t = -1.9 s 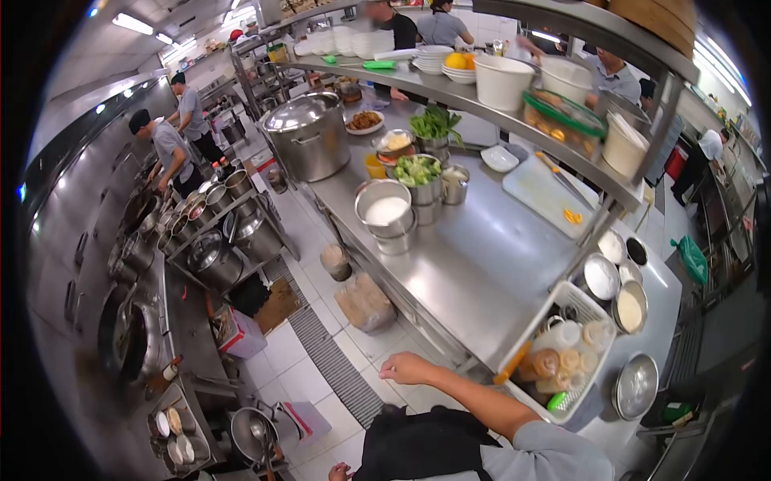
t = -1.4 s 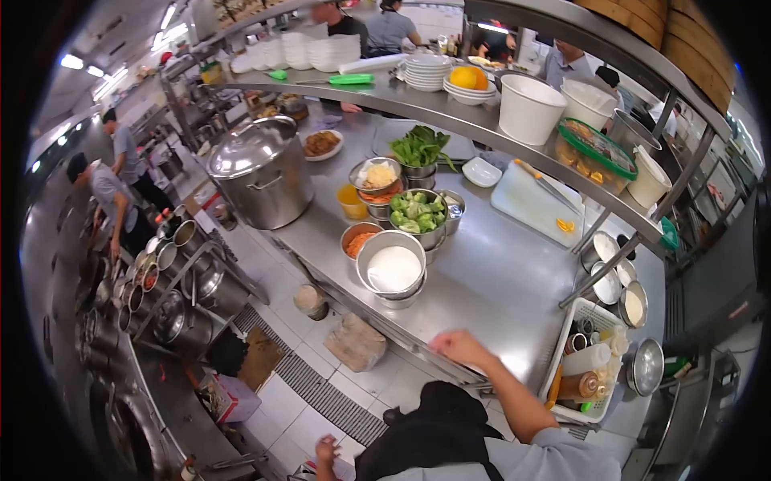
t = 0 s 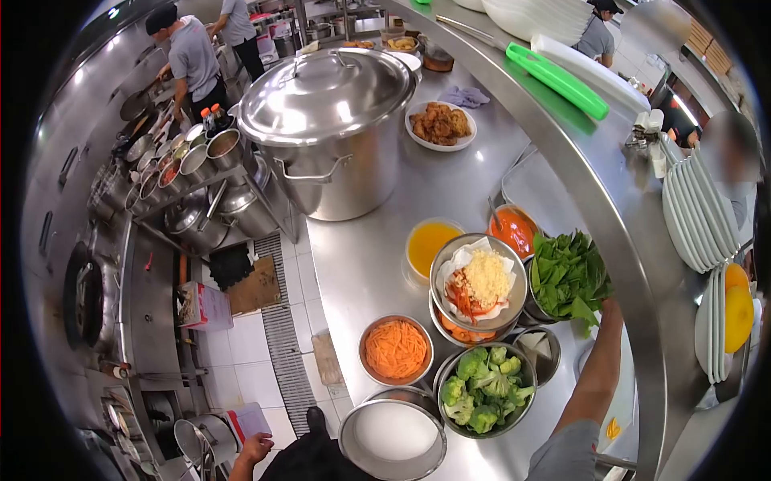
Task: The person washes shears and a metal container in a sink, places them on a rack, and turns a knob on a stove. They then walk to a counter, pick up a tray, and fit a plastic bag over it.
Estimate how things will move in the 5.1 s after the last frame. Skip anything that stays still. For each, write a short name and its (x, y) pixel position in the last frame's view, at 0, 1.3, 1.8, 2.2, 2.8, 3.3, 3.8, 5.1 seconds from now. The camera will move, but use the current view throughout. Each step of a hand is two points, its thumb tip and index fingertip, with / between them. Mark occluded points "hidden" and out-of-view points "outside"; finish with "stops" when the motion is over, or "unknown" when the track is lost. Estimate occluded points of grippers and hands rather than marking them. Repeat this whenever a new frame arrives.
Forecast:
large metal tray: (557, 207) outside outside outside (194, 461) (219, 469) hidden outside
left hand: (272, 441)/(269, 435) (269, 413)/(272, 405) (259, 480)/(280, 469) (252, 457)/(272, 458) (261, 439)/(263, 445) (237, 415)/(251, 413) outside outside
right hand: (610, 278)/(607, 277) outside outside unknown

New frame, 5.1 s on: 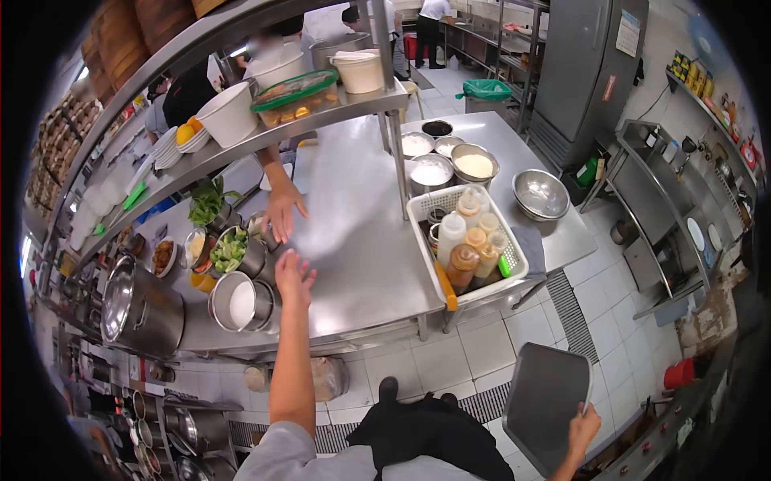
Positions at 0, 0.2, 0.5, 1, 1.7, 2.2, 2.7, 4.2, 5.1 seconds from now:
large metal tray: (546, 406) (537, 416) (526, 420) (483, 319) (318, 253) (282, 229) (295, 228) (316, 240) (314, 227)
translucent plastic bag: (343, 162) (343, 162) (301, 177) (253, 238) (188, 270) (108, 233) (182, 200) (232, 184) (221, 192)
left hand: (299, 256)/(294, 252) (317, 262)/(324, 272) (394, 259)/(405, 267) (316, 305)/(319, 294) (266, 312)/(271, 305) (272, 296)/(276, 287) (276, 258)/(291, 260) (272, 293)/(273, 292) (246, 275)/(248, 274)
right hand: (580, 402)/(581, 409) (584, 424)/(584, 432) (584, 456)/(580, 465) (641, 451)/(639, 429) (421, 253)/(425, 245) (314, 230)/(316, 227) (320, 278)/(333, 257) (330, 283)/(324, 280) (336, 274)/(330, 265)

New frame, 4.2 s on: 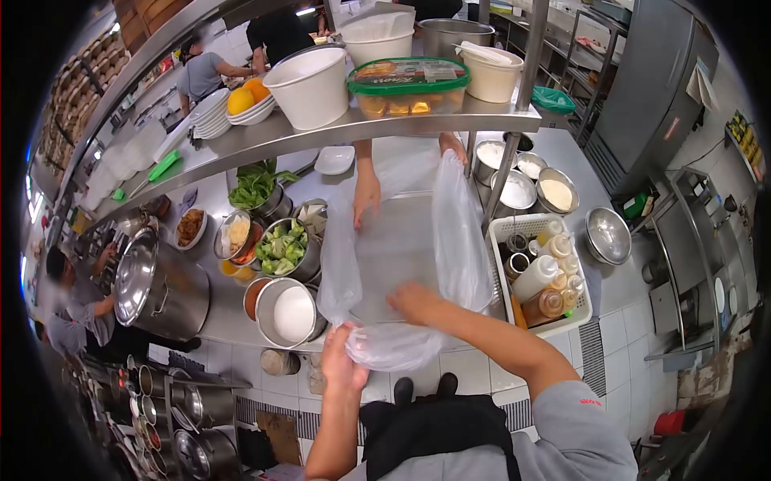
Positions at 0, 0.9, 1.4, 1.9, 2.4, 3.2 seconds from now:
large metal tray: (395, 256) (390, 237) (412, 229) stops
translucent plastic bag: (398, 253) (379, 243) (388, 236) (398, 240) (417, 231) (413, 254)
left hand: (350, 325)/(351, 324) (327, 309)/(328, 307) (316, 281)/(320, 284) (338, 312)/(342, 299) (336, 281)/(356, 272) (367, 304)/(350, 318)
right hand: (402, 304)/(394, 298) (406, 292)/(399, 280) (457, 283)/(458, 283) (487, 258)/(510, 237) (505, 255)/(498, 251) (479, 321)/(480, 320)

